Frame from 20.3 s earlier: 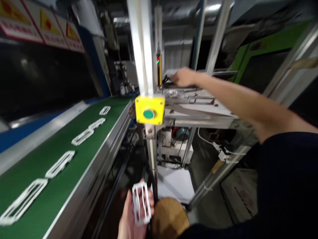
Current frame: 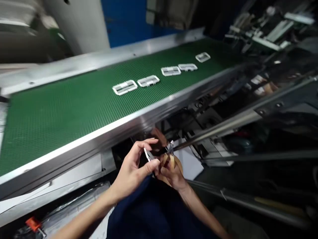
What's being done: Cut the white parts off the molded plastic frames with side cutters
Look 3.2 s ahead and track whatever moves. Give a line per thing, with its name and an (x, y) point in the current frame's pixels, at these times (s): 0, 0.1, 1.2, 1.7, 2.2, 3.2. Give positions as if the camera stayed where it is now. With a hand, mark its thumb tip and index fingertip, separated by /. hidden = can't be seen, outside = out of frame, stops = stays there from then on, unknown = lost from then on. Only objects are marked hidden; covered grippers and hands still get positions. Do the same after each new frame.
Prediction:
side cutters with cream handles: (171, 157) (171, 165) (182, 210) (180, 207) (178, 205) (188, 200)
narrow white molded plastic frame: (150, 158) (162, 169) (170, 217) (165, 222) (164, 221) (174, 218)
left hand: (159, 163)/(153, 156) (164, 168)/(160, 164) (169, 207)/(172, 207) (165, 212)/(162, 205) (163, 210)/(162, 207) (171, 203)/(169, 209)
right hand: (159, 169)/(159, 165) (163, 182)/(166, 174) (172, 227)/(171, 210) unknown

